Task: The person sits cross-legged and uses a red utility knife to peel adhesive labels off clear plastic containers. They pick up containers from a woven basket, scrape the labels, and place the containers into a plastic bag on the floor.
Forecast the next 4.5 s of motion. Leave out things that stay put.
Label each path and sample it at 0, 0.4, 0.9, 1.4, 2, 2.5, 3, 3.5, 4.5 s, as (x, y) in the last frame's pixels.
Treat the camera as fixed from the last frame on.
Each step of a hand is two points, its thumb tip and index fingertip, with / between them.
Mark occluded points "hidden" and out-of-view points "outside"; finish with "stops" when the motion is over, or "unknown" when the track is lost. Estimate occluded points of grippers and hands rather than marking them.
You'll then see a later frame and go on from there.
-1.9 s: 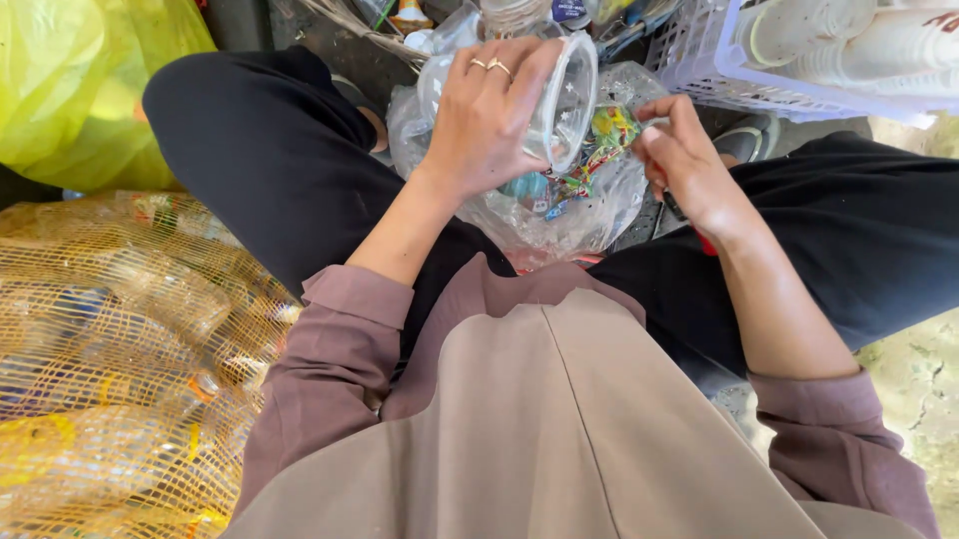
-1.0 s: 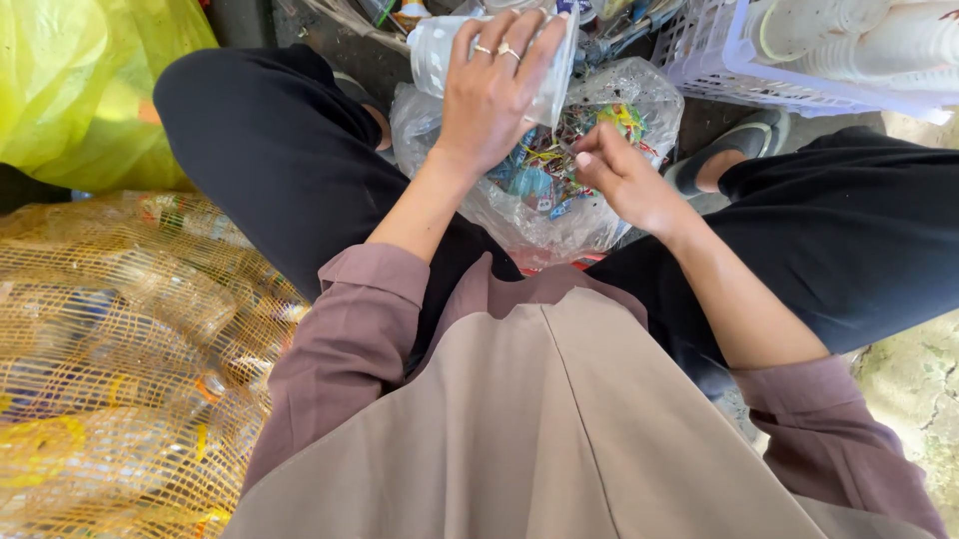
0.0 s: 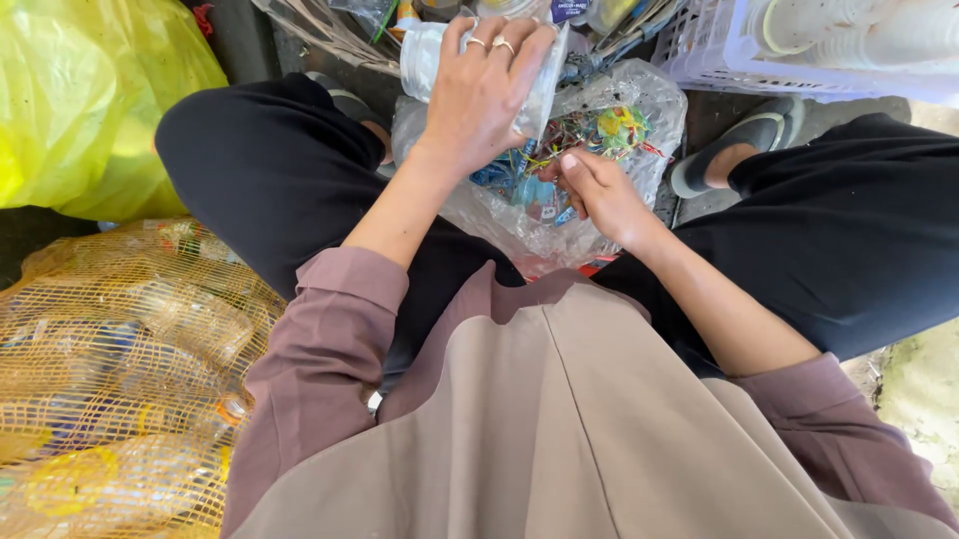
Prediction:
clear plastic cup with white dots: (484, 70) (485, 67) (490, 70) (494, 62) (501, 53) (505, 56) (511, 53) (500, 61) hidden
red utility knife: (581, 192) (602, 172) (623, 149) (629, 151) (611, 156) (628, 149) (631, 134) (622, 161) (632, 125)
left hand: (513, 112)/(547, 25) (511, 114)/(554, 33) (514, 123)/(554, 33) (511, 127)/(564, 42) (526, 127)/(571, 6) (515, 134)/(568, 27) (547, 111)/outside (522, 126)/(562, 24) unknown
right hand: (569, 160)/(549, 182) (561, 152)/(567, 157) (581, 130)/(589, 132) (570, 129)/(587, 128) (564, 134)/(571, 146) (574, 129)/(589, 133) (585, 109)/(600, 118) (570, 141)/(583, 148) (593, 100)/(604, 111)

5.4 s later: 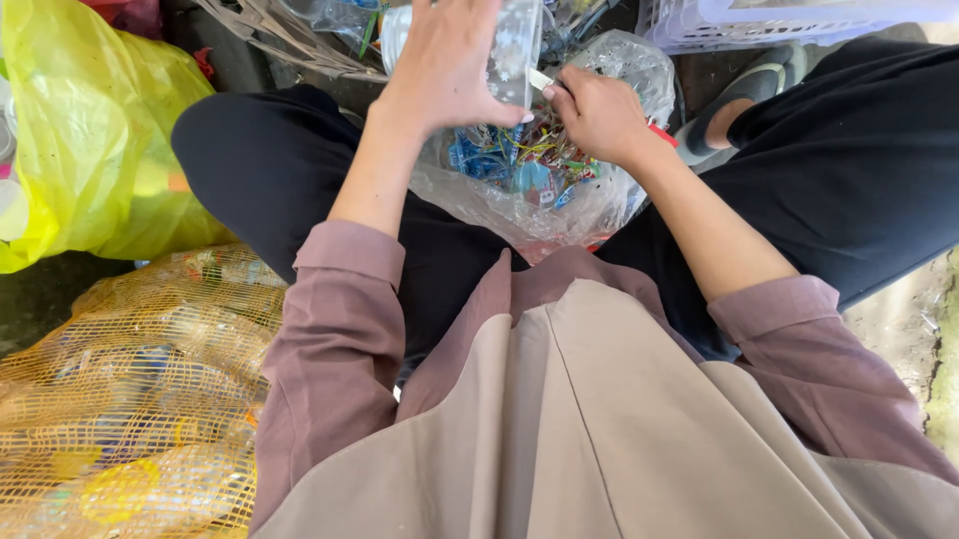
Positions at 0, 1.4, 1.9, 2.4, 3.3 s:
right hand: (553, 91)/(567, 100) (534, 116)/(550, 136) (542, 107)/(557, 120) (557, 94)/(569, 98) (540, 111)/(562, 105)

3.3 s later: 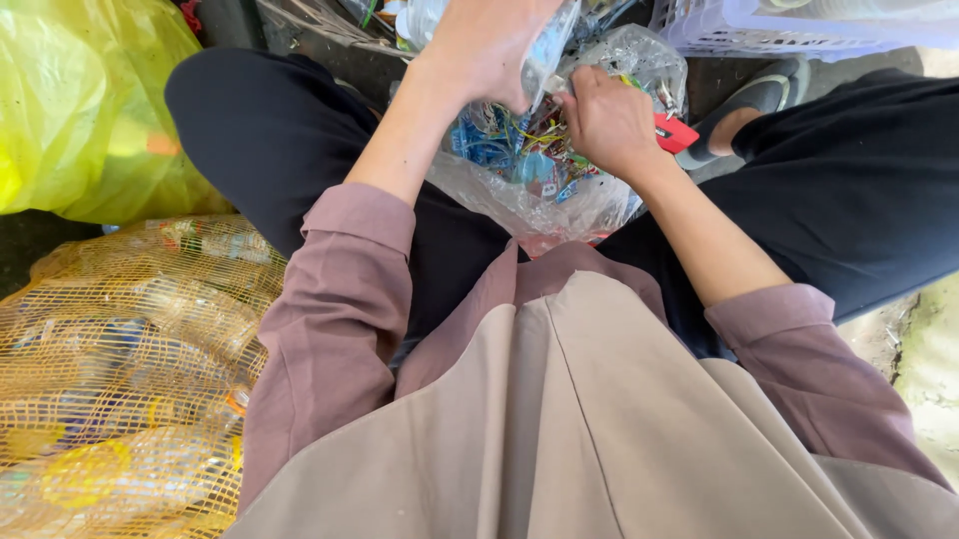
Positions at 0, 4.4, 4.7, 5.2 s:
clear plastic cup with white dots: (498, 33) hidden (496, 42) (549, 43)
red utility knife: (626, 114) hidden (665, 124) (667, 125)
right hand: (562, 93)/(586, 90) (570, 113)/(578, 121) (597, 121)/(611, 121) (655, 47)/(619, 57)

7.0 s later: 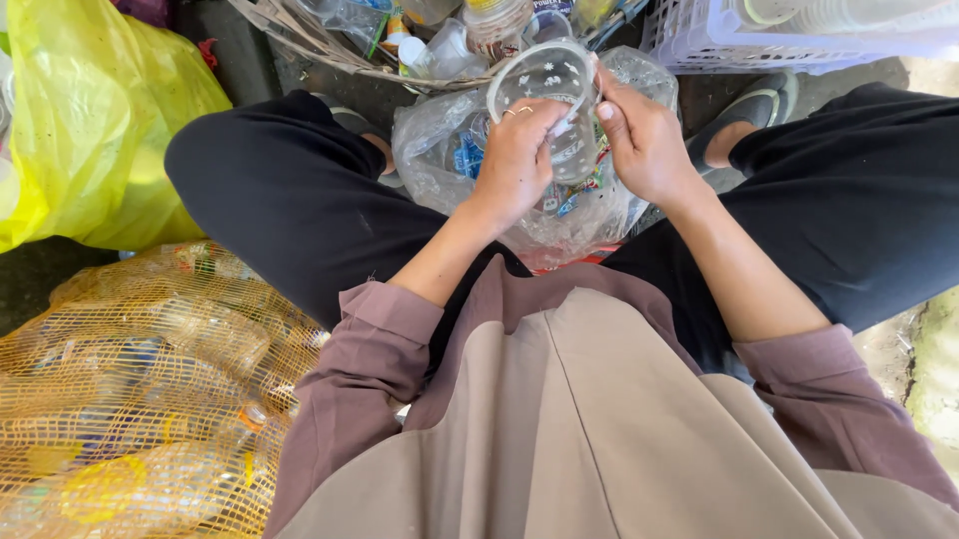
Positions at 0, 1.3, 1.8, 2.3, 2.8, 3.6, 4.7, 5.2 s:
clear plastic cup with white dots: (551, 108) (558, 96) (548, 99) (563, 112) (560, 108) (545, 107) (547, 105) (523, 109)
left hand: (560, 147)/(575, 120) (557, 134)/(569, 78) (570, 133)/(564, 123) (579, 132)/(578, 119) (575, 151)/(578, 131) (568, 128)/(564, 129) (554, 146)/(563, 138) (546, 140)/(555, 116)
right hand: (604, 103)/(597, 62) (603, 112)/(593, 67) (593, 117)/(596, 66) (604, 99)/(598, 61) (610, 95)/(601, 55) (591, 124)/(589, 77) (595, 108)/(589, 71) (582, 124)/(572, 80)

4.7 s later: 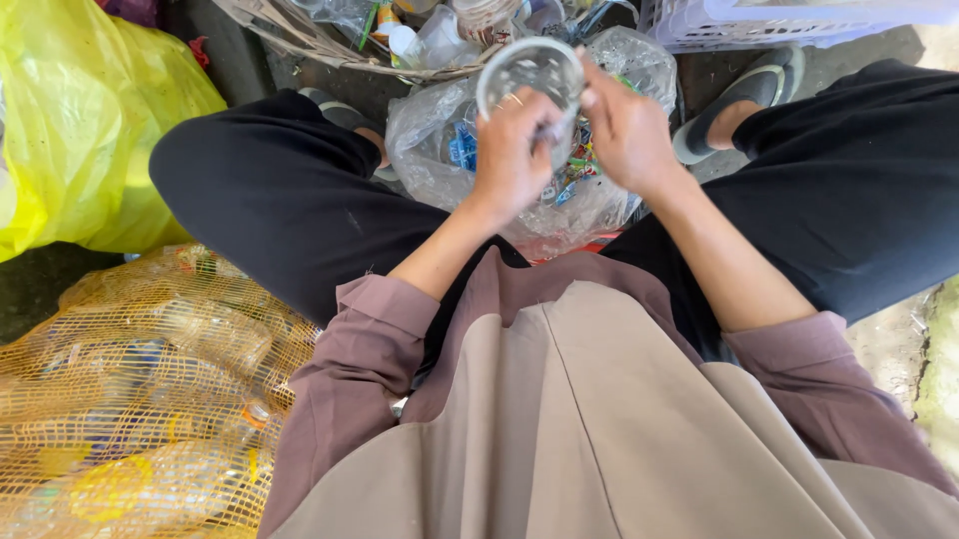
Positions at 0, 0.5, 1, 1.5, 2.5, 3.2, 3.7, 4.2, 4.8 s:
clear plastic cup with white dots: (535, 97) (513, 102) (540, 103) (519, 99) (517, 93) (521, 89) (508, 94) (515, 95) (521, 91)
left hand: (545, 139)/(552, 130) (537, 133)/(545, 108) (541, 147)/(560, 126) (543, 123)/(542, 118) (539, 125)/(552, 101) (539, 128)/(555, 115) (541, 126)/(542, 104) (532, 127)/(551, 110) (543, 126)/(544, 107)
right hand: (584, 98)/(577, 60) (573, 115)/(560, 70) (596, 87)/(582, 50) (569, 128)/(564, 74) (560, 126)/(566, 74) (575, 111)/(570, 70) (569, 105)/(552, 75) (576, 85)/(553, 69) (572, 73)/(555, 63)

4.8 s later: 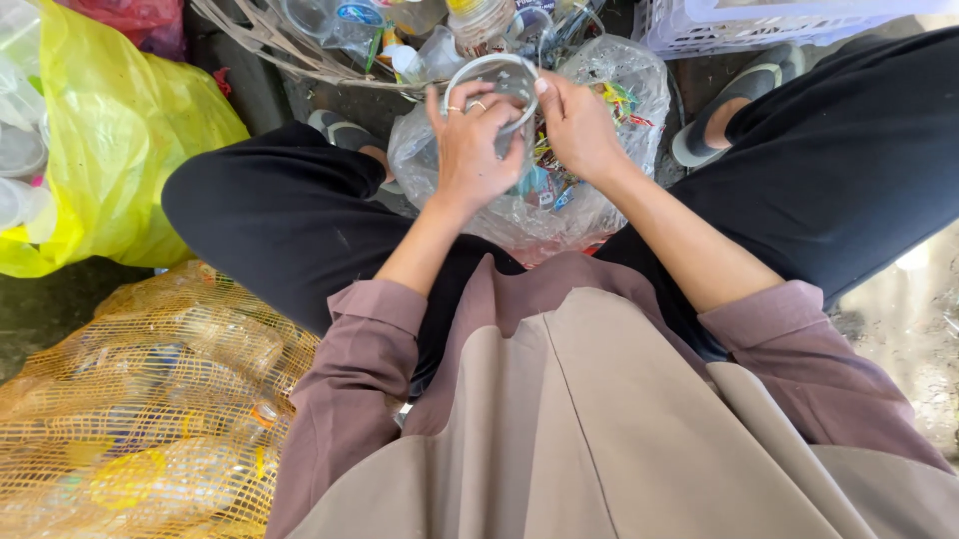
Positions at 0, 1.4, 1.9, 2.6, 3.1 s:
clear plastic cup with white dots: (493, 103) (512, 120) (501, 108) (516, 138) (523, 154)
red utility knife: hidden hidden (594, 145) (605, 108) (612, 86)
left hand: (517, 135)/(515, 118) (511, 150)/(530, 131) (531, 133)/(519, 125) (524, 166)/(526, 154) (501, 159)/(507, 148)
right hand: (540, 84)/(526, 76) (551, 105)/(539, 72) (542, 122)/(534, 91) (549, 114)/(540, 92) (568, 40)/(583, 47)

